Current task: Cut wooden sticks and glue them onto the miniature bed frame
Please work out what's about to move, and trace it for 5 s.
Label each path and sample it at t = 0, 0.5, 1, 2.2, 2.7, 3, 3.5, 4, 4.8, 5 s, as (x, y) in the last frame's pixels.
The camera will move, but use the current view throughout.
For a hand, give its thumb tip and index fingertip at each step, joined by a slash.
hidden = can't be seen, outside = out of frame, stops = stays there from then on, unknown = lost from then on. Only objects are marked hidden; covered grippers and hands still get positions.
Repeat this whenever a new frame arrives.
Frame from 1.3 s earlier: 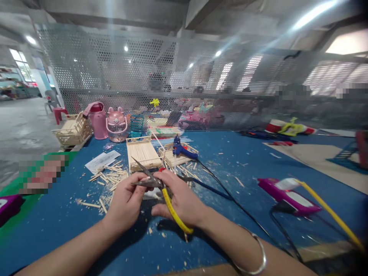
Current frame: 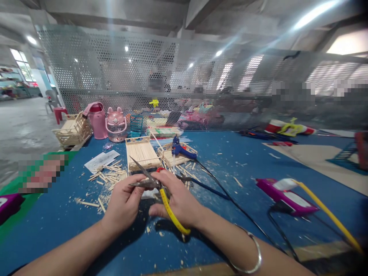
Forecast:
scissors with yellow and red handles: (160, 188) (162, 190) (161, 192) (162, 189) (162, 190) (162, 190) (162, 190) (176, 176) (211, 188) (217, 191)
short wooden stick piece: hidden hidden hidden hidden hidden hidden hidden (151, 178) (147, 185) (150, 185)
left hand: (146, 180)/(154, 186) (146, 181)/(154, 186) (144, 182)/(150, 191) (147, 178)/(148, 192) (148, 180)/(149, 194) (147, 179)/(151, 191) (148, 179)/(149, 192) (149, 179)/(154, 184) (147, 188)/(145, 201) (151, 189)/(150, 203)
right hand: (148, 217)/(148, 177) (146, 219)/(147, 182) (144, 212)/(148, 185) (149, 217)/(148, 178) (149, 216)/(148, 181) (149, 209)/(149, 182) (149, 200)/(149, 184) (160, 179)/(162, 169) (207, 187)/(204, 184) (162, 190)/(155, 185)

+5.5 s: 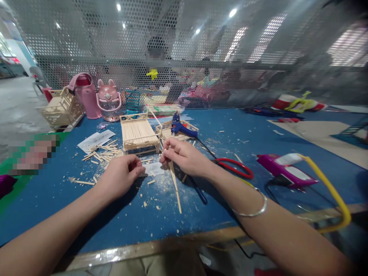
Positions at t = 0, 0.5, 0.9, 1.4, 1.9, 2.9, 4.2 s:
left hand: (145, 168)/(143, 172) (149, 169)/(157, 171) (150, 171)/(155, 177) (150, 172)/(151, 179) (150, 171)/(154, 177) (151, 171)/(153, 176) (152, 165)/(155, 171)
right hand: (163, 152)/(165, 155) (161, 163)/(160, 168) (158, 169)/(159, 170) (160, 167)/(165, 172) (161, 167)/(162, 172) (162, 166)/(163, 171) (153, 167)/(148, 162)

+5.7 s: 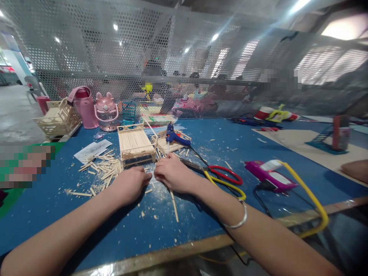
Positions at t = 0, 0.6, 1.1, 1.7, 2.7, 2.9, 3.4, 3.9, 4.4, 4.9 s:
blue hot glue gun: (175, 136) (175, 136) (175, 136) (175, 136) (175, 136) (175, 136) (174, 137) (174, 134) (183, 127) (193, 117)
left hand: (147, 180)/(147, 184) (147, 180)/(148, 183) (148, 180)/(148, 183) (147, 180)/(149, 183) (149, 171)/(150, 175) (151, 173)/(152, 178) (149, 176)/(146, 191) (159, 190)/(153, 203) (160, 193)/(153, 206) (161, 194)/(157, 205)
right hand: (156, 174)/(157, 178) (157, 176)/(157, 179) (156, 176)/(157, 179) (157, 175)/(158, 179) (152, 167)/(151, 170) (150, 171)/(149, 174) (179, 142)/(176, 133) (176, 140)/(176, 136) (181, 134)/(178, 135) (192, 128)/(187, 126)

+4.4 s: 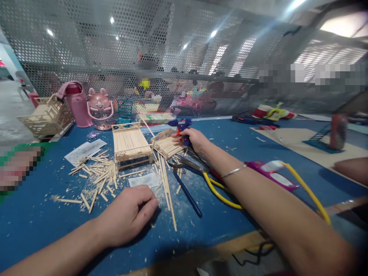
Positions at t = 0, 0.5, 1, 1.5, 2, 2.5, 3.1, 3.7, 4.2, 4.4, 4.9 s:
blue hot glue gun: (182, 126) (194, 115) (223, 154) (224, 139) (180, 151) (175, 156) (174, 155) (172, 154) (172, 154) (173, 154) (197, 129)
left hand: (157, 199)/(149, 215) (158, 201)/(154, 213) (158, 201)/(155, 214) (158, 200)/(154, 213) (150, 204)/(151, 213) (153, 207)/(152, 216) stops
right hand: (180, 134)/(177, 134) (192, 128)/(187, 126) (219, 158)/(216, 152) (215, 149)/(211, 141) (177, 161)/(170, 159) (177, 163)/(168, 161) (176, 164)/(169, 156) (173, 164)/(164, 156) (173, 163)/(164, 156) (174, 162)/(167, 157) (198, 139)/(191, 130)

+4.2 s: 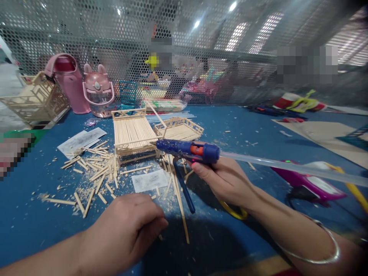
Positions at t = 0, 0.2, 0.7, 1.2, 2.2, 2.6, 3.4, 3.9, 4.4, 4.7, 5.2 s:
blue hot glue gun: (190, 150) (190, 150) (224, 117) (181, 133) (189, 143) stops
left hand: (162, 220)/(162, 230) (162, 218)/(162, 231) (163, 218)/(161, 230) (153, 195)/(151, 212) (121, 157)/(110, 139) (125, 157)/(119, 140) (125, 156)/(120, 140) (123, 152)/(123, 154) (119, 161)/(116, 130) (128, 161)/(131, 141) (133, 166)/(139, 157)
right hand: (190, 163)/(177, 151) (191, 161)/(180, 153) (222, 130)/(213, 119) (189, 136)/(179, 122) (156, 144)/(153, 146) (155, 143)/(152, 145) (163, 142)/(159, 144) (164, 132)/(159, 130) (175, 141)/(175, 118) (177, 153)/(171, 155) (160, 164)/(151, 159)

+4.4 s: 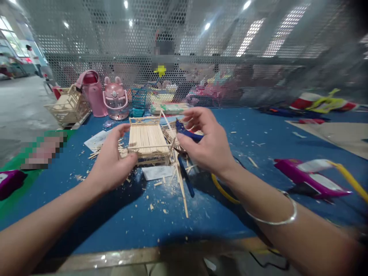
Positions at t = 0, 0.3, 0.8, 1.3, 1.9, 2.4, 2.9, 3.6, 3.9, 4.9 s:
short wooden stick piece: hidden hidden hidden hidden hidden hidden hidden (154, 165) (143, 155) (136, 158)
left hand: (136, 151)/(134, 129) (143, 151)/(146, 136) (146, 156)/(151, 149) (135, 144)/(133, 131) (131, 160)/(123, 165) (135, 159)/(128, 164) (138, 156)/(131, 161) (154, 167)/(155, 169) (143, 154)/(137, 173) (118, 143)/(121, 150)
right hand: (179, 137)/(178, 119) (180, 145)/(175, 147) (167, 156)/(160, 153) (176, 167)/(173, 169) (171, 164)/(166, 164) (158, 163)/(158, 168) (161, 158)/(162, 165) (155, 160)/(161, 176) (156, 173)/(155, 168) (189, 137)/(187, 133)

